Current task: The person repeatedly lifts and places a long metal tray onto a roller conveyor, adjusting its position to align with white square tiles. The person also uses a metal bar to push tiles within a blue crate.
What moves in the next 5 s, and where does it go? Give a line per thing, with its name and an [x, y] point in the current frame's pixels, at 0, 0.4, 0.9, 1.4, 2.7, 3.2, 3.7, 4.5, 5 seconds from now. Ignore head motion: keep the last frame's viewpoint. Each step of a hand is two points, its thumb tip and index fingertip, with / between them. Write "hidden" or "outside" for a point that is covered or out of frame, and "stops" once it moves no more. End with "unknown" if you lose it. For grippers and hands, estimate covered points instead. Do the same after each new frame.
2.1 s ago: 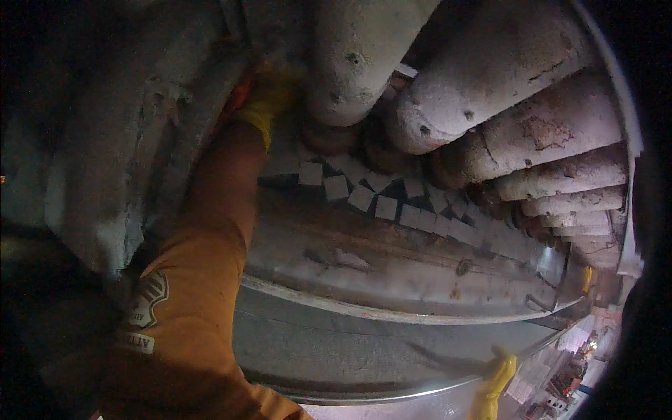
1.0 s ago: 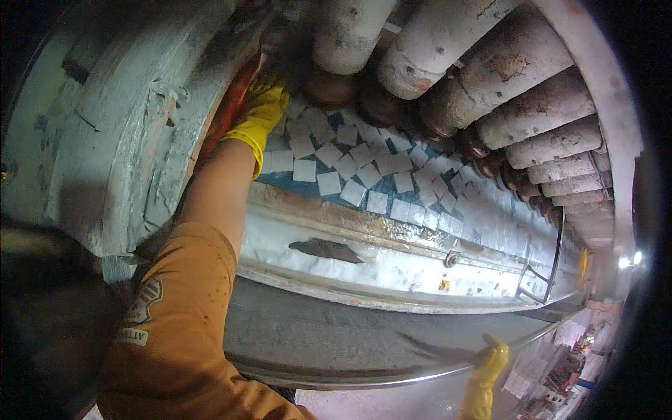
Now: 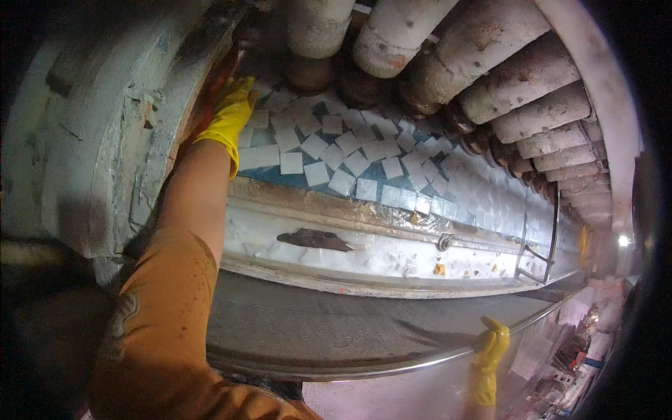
left hand: [251, 98]/[248, 84] [241, 95]/[239, 77] [231, 93]/[226, 72] [239, 152]/[228, 128] [178, 135]/[157, 134] [165, 137]/[146, 137] [158, 140]/[139, 139] [160, 144]/[144, 141] [168, 146]/[149, 145]
right hand: [491, 333]/[487, 321] [506, 328]/[497, 320] [512, 318]/[502, 310] [510, 290]/[504, 285] [533, 233]/[544, 233] [529, 235]/[539, 235] [525, 235]/[532, 236] [523, 236]/[530, 238] [529, 236]/[545, 234]

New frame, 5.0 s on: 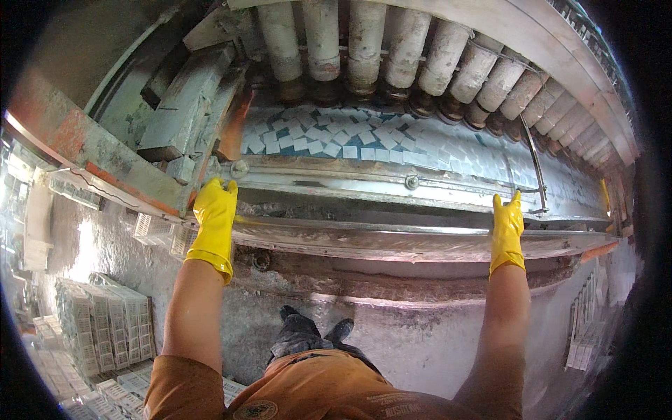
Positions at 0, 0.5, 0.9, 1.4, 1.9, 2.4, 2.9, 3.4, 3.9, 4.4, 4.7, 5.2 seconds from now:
left hand: [231, 182]/[219, 183] [231, 181]/[219, 181] [230, 181]/[219, 182] [230, 182]/[218, 183] [233, 178]/[220, 179] [226, 176]/[214, 178] [229, 170]/[217, 172] [226, 180]/[216, 183] [229, 194]/[217, 197] [228, 199]/[215, 203] [227, 206]/[214, 209] [229, 212]/[217, 215]
right hand: [496, 195]/[519, 191] [498, 196]/[521, 191] [495, 195]/[519, 191] [495, 194]/[519, 192] [502, 196]/[524, 192] [497, 187]/[518, 183] [495, 181]/[518, 179] [498, 192]/[520, 189] [502, 205]/[524, 202] [503, 212]/[524, 210] [503, 219]/[525, 217] [508, 226]/[531, 224]

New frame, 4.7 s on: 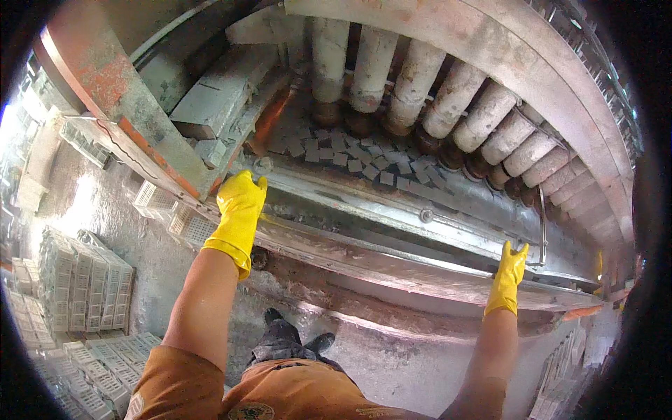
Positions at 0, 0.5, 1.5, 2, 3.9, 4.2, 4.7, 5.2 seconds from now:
left hand: [263, 179]/[248, 179] [265, 184]/[250, 186] [283, 167]/[276, 159] [343, 232]/[341, 201] [567, 281]/[583, 268] [569, 276]/[579, 260] [581, 284]/[579, 270] [583, 287]/[581, 278]
right hand: [508, 243]/[527, 244] [512, 250]/[532, 251] [400, 274]/[424, 263] outside outside outside [529, 395]/[524, 397] [584, 332]/[586, 332]

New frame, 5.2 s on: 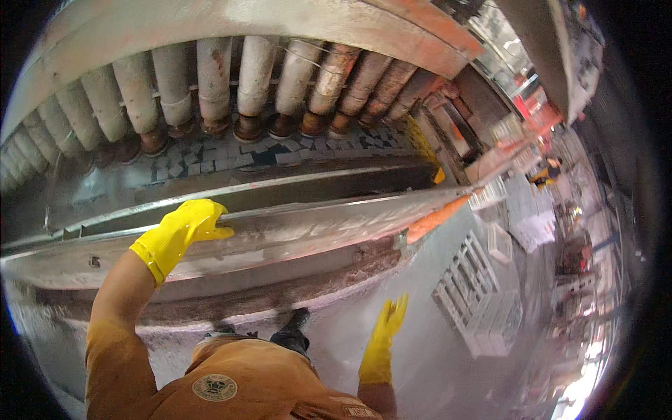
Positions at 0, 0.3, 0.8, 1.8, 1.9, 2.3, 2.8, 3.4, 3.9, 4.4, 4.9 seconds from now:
small white square tile: hidden hidden [286, 167] [255, 170] [270, 166] [272, 165] [272, 159] hidden hidden hidden hidden
left hand: [228, 235]/[222, 216] [223, 237]/[216, 208] [226, 243]/[218, 207] [224, 244]/[218, 205] [224, 244]/[219, 205] [222, 243]/[217, 205] [222, 237]/[214, 200] [224, 220]/[211, 196] [219, 204]/[207, 179] [218, 203]/[206, 181] [221, 224]/[215, 191]
right hand: [388, 301]/[407, 293] [351, 167]/[354, 147] [295, 171]/[289, 158] [252, 169]/[251, 169] [265, 164]/[266, 165] [269, 165]/[276, 158] [275, 166]/[284, 157] [334, 169]/[338, 163] [344, 149]/[375, 137] [345, 148]/[374, 137] [348, 158]/[376, 148]

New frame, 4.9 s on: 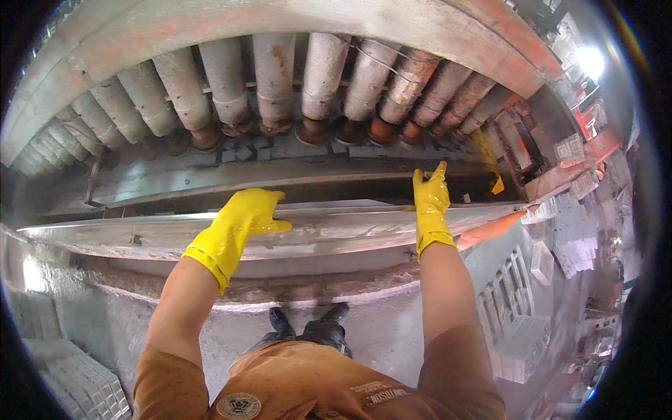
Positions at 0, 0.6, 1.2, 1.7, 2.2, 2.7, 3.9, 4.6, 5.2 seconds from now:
left hand: [285, 228]/[281, 192] [287, 243]/[280, 218] [283, 241]/[280, 215] [288, 235]/[283, 206] [287, 237]/[281, 207] [282, 237]/[266, 206] [273, 222]/[257, 193] [277, 196]/[261, 171] [279, 198]/[263, 164]
right hand: [417, 171]/[445, 162] [415, 179]/[446, 169] [415, 178]/[442, 168] [416, 178]/[440, 170] [413, 180]/[439, 169] [403, 177]/[431, 156] [390, 189]/[393, 184] [391, 169]/[392, 166] [392, 160]/[394, 158]

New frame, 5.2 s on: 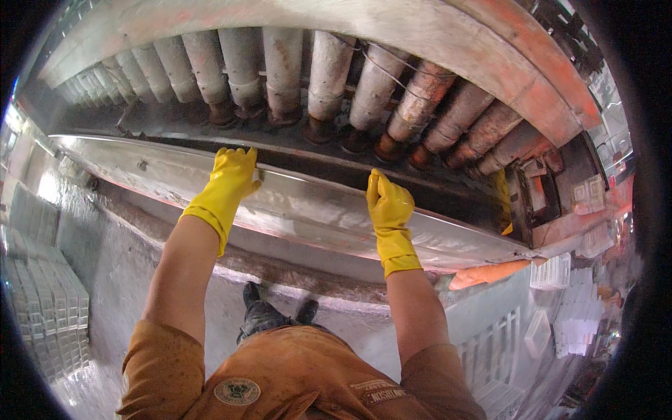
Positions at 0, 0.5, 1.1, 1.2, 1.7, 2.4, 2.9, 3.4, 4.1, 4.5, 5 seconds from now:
left hand: [256, 183]/[251, 148] [255, 195]/[248, 158] [250, 211]/[243, 178] [250, 211]/[243, 180] [250, 215]/[243, 181] [251, 217]/[254, 185] [258, 225]/[261, 201] [253, 222]/[264, 196] [245, 218]/[244, 204] [253, 214]/[254, 199] [273, 203]/[281, 188]
right hand: [373, 176]/[377, 174] [372, 188]/[376, 185] [365, 208]/[370, 204] [365, 208]/[370, 203] [364, 214]/[368, 208] [363, 216]/[367, 211] [368, 218]/[375, 212] [364, 216]/[370, 212] [363, 215]/[369, 218] [373, 209]/[377, 210] [390, 195]/[393, 193]

